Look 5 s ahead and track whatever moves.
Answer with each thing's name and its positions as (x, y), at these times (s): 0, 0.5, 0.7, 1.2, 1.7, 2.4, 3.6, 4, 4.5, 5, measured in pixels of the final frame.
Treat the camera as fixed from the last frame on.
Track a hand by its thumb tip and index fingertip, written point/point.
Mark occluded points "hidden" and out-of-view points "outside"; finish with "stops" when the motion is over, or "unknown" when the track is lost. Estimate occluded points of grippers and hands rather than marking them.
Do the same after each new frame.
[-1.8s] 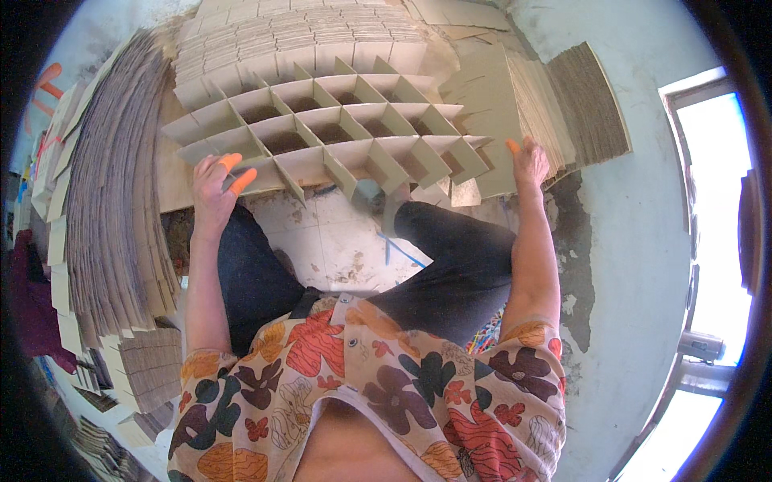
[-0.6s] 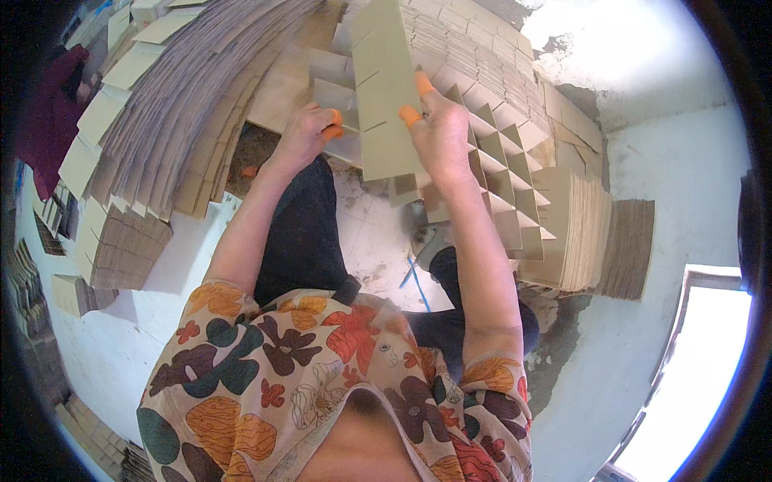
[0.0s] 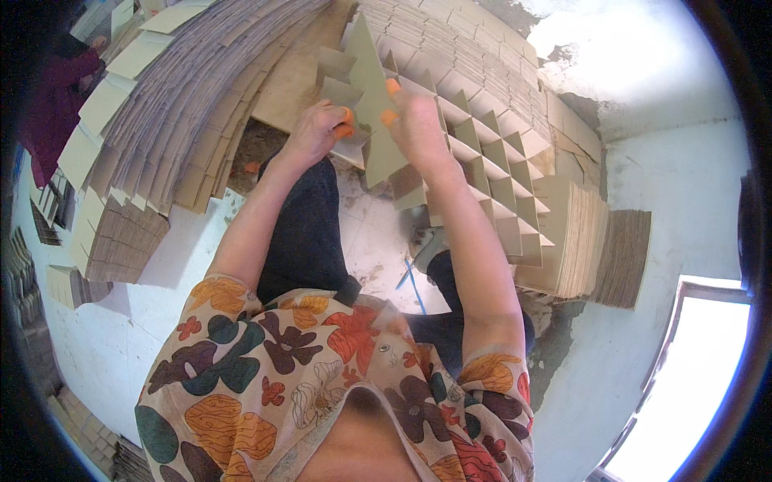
assembled cardboard divider grid: (456, 151) (435, 148) (436, 151) (416, 150) (418, 139) (126, 69) hidden hidden hidden hidden
short slotted cardboard strip: hidden hidden hidden hidden hidden (541, 234) (591, 172) (580, 154) (568, 154) (561, 154)
long slotted cardboard strip: hidden hidden hidden hidden hidden hidden (473, 100) (451, 95) (453, 108) (445, 116)
left hand: (349, 131)/(345, 124) (348, 129)/(348, 122) (348, 131)/(348, 118) (371, 128)/(399, 84) (387, 113)/(395, 106) (183, 30)/(188, 19) (458, 88)/(462, 69) (503, 121)/(511, 111) (502, 133)/(509, 131) (505, 145)/(511, 147)
right hand: (386, 117)/(391, 96) (367, 130)/(367, 126) (374, 122)/(376, 122) (449, 148)/(472, 147) (448, 170)/(452, 160) (558, 249)/(571, 240) (585, 216)/(596, 215) (564, 191)/(578, 194) (556, 189)/(578, 183) (551, 193)/(570, 185)

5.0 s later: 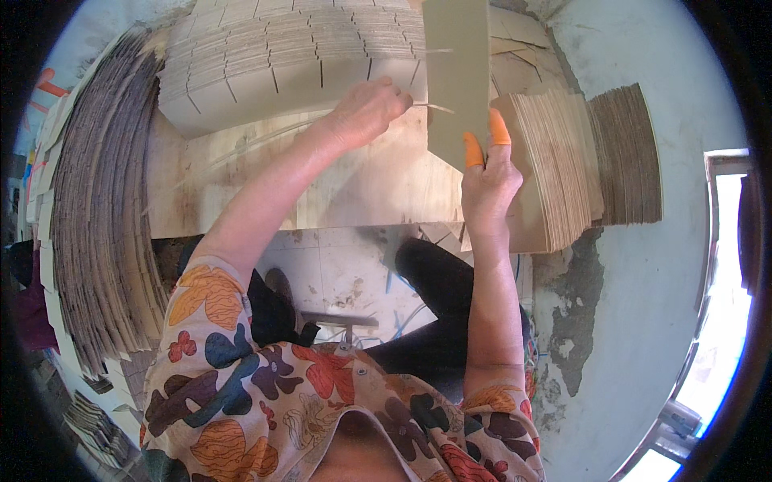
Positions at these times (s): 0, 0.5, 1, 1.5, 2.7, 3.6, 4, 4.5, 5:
short slotted cardboard strip: (457, 78) (450, 86) (461, 94) (456, 82) (457, 98) (446, 94) (451, 106) (423, 150) (441, 171)
long slotted cardboard strip: (289, 128) (296, 155) (340, 168) (365, 165) (364, 182) (365, 190) (356, 202) (337, 228) (334, 231)
long slotted cardboard strip: (296, 84) (296, 84) (296, 84) (295, 79) (341, 116) (346, 135) (345, 137) (330, 159) (328, 146)
long slotted cardboard strip: hidden hidden hidden hidden (293, 80) (295, 82) (292, 91) (279, 130) (299, 120)
left hand: (387, 107)/(396, 104) (408, 135)/(415, 131) (431, 147)/(419, 117) (373, 66)/(377, 55) (414, 94)/(388, 72) (378, 54)/(384, 50) (399, 62)/(396, 53) (365, 115)/(357, 107) (322, 184)/(307, 154)
right hand: (470, 140)/(493, 113) (463, 147)/(483, 123) (455, 158)/(480, 127) (456, 164)/(486, 116) (459, 184)/(475, 136) (454, 195)/(470, 145) (456, 205)/(470, 149) (467, 211)/(457, 175) (483, 210)/(489, 170)

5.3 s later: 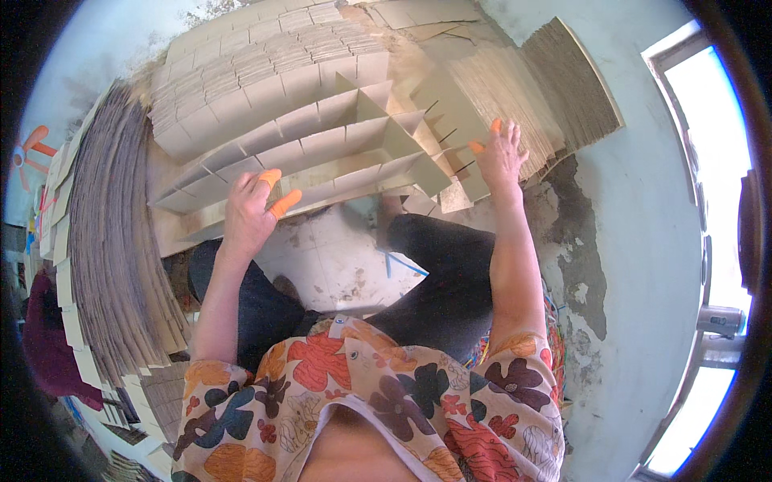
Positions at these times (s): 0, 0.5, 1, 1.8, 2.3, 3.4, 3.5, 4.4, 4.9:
long slotted cardboard strip: (316, 195) (313, 197) (305, 201) (305, 201) (299, 203) (274, 208) (274, 209) (280, 202) (280, 202)
long slotted cardboard strip: (283, 127) (283, 127) (283, 127) (283, 127) (283, 127) (283, 127) (283, 127) (252, 142) (254, 139)
short slotted cardboard strip: (456, 130) (456, 126) (498, 91) (447, 101) (455, 90) (370, 118) (367, 119) (354, 128) (352, 131)
left hand: (291, 196)/(276, 174) (299, 203)/(283, 183) (306, 205)/(291, 185) (308, 201)/(293, 185) (307, 200)/(292, 184) (339, 183)/(332, 178) (340, 185)/(333, 179) (289, 116)/(286, 113) (339, 142)/(325, 127)
right hand: (479, 143)/(499, 118) (476, 152)/(485, 132) (522, 113)/(536, 111) (487, 105)/(484, 109) (502, 102)/(504, 101) (401, 125)/(403, 102) (399, 127)/(401, 105) (375, 132)/(368, 117) (383, 145)/(379, 120)

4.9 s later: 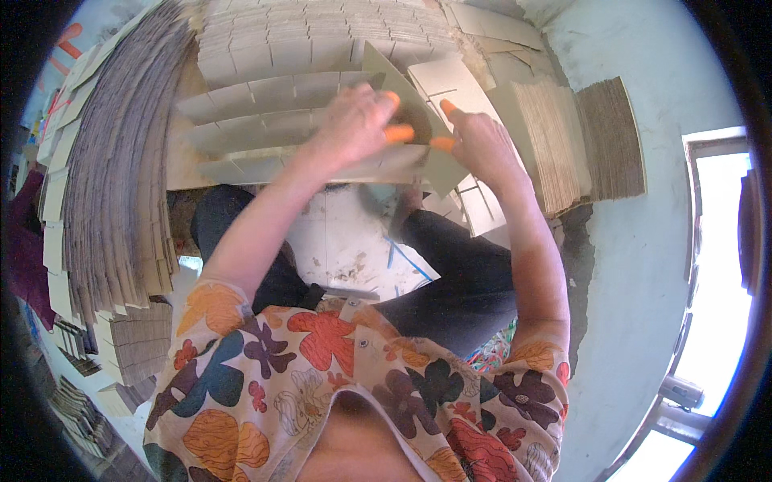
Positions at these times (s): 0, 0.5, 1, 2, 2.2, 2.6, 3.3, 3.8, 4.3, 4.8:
long slotted cardboard strip: (326, 165) (325, 176) (322, 174) (301, 170) (296, 169) (296, 168) (296, 166) (300, 165) (324, 169) (322, 168)
short slotted cardboard strip: (416, 118) (418, 129) (367, 132) stops
short slotted cardboard strip: (468, 127) (468, 127) (468, 127) (405, 103) (399, 104) (383, 111) (373, 112) (364, 136) hidden hidden
left hand: (404, 125)/(394, 106) (400, 159)/(400, 155) (394, 169)/(384, 159) (353, 168)/(350, 165) (358, 169)/(353, 162) (355, 165)/(354, 165) (358, 157)/(363, 151) (361, 162)/(358, 152) (329, 167)/(321, 143) (326, 166)/(315, 148)
right hand: (445, 142)/(447, 117) (448, 168)/(448, 158) (503, 139)/(517, 129) (442, 139)/(451, 93) (437, 132)/(441, 88) (418, 136)/(420, 97) (407, 136)/(399, 114) (400, 152)/(395, 138) (506, 161)/(515, 155) (505, 154)/(508, 159)

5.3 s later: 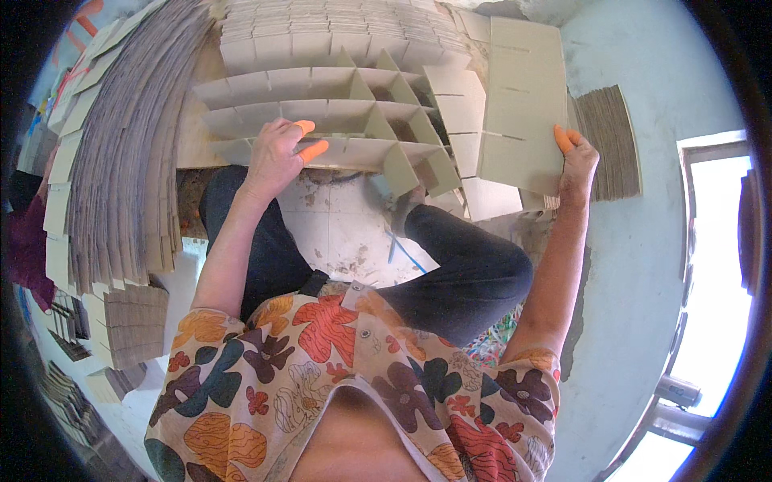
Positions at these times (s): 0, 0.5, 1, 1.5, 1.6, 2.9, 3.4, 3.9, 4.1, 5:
long slotted cardboard strip: (332, 153) (332, 152) (328, 154) (325, 153) (322, 154) (334, 152) (333, 150) (335, 149) (334, 148) (302, 153)
short slotted cardboard strip: (525, 106) (482, 120) (469, 83) (354, 92) (347, 98) (339, 119) stops
short slotted cardboard strip: hidden hidden hidden (450, 115) (450, 115) (450, 115) (478, 143) (508, 115) (473, 128) (296, 91)
left hand: (321, 146)/(311, 128) (325, 146)/(313, 126) (311, 150)/(306, 138) (313, 147)/(309, 142) (313, 147)/(310, 142) (318, 145)/(314, 135) (315, 141)/(312, 132) (318, 141)/(314, 131) (319, 141)/(314, 130) (280, 138)/(275, 136)
right hand: (555, 127)/(551, 130) (519, 129)/(516, 137) (510, 104)/(521, 85) (383, 102)/(392, 95) (371, 103)/(370, 77) (491, 146)/(517, 125) (498, 156)/(504, 156) (541, 133)/(534, 133) (513, 122)/(510, 126) (336, 93)/(340, 74)

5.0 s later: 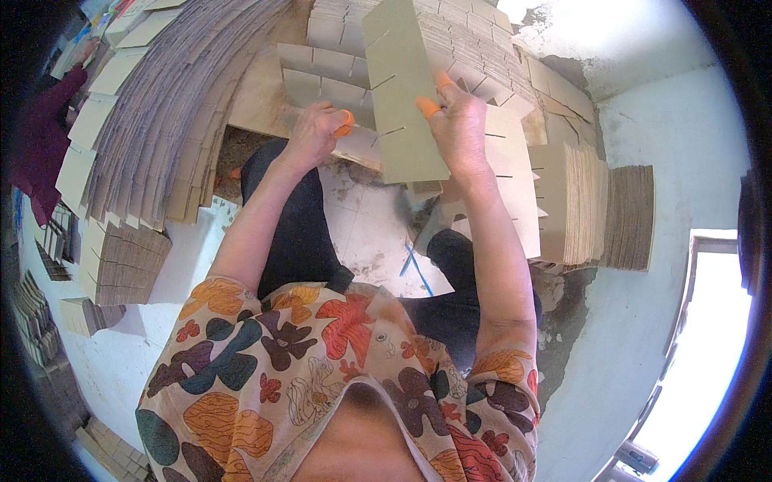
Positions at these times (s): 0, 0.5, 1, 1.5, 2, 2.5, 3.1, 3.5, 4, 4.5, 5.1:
long slotted cardboard strip: (365, 149) (359, 146) (362, 146) (391, 153) (393, 154) (395, 152) (340, 139) (327, 139) (329, 140) (334, 140) (335, 142)
short slotted cardboard strip: (404, 94) (375, 101) (369, 105) (369, 116) (369, 116) (369, 116) hidden hidden hidden hidden hidden
short slotted cardboard strip: (513, 175) (513, 175) (513, 175) (513, 175) (525, 183) (580, 168) (365, 81) (343, 76) (329, 88) (320, 83) (330, 92)
left hand: (348, 128)/(344, 125) (348, 126)/(347, 123) (352, 128)/(351, 123) (348, 126)/(351, 118) (345, 122)/(348, 115) (342, 122)/(339, 99) (314, 117)/(314, 111) (316, 115)/(312, 113) (316, 113)/(316, 110) (318, 110)/(319, 106) (321, 112)/(322, 106)
right hand: (424, 106)/(432, 89) (388, 107)/(393, 100) (376, 115)/(381, 113) (501, 158)/(534, 140) (536, 195)/(538, 198) (592, 184)/(596, 181) (392, 72)/(402, 49) (361, 62)/(365, 43) (339, 77)/(341, 68) (343, 100)/(347, 92) (345, 118)/(349, 111)

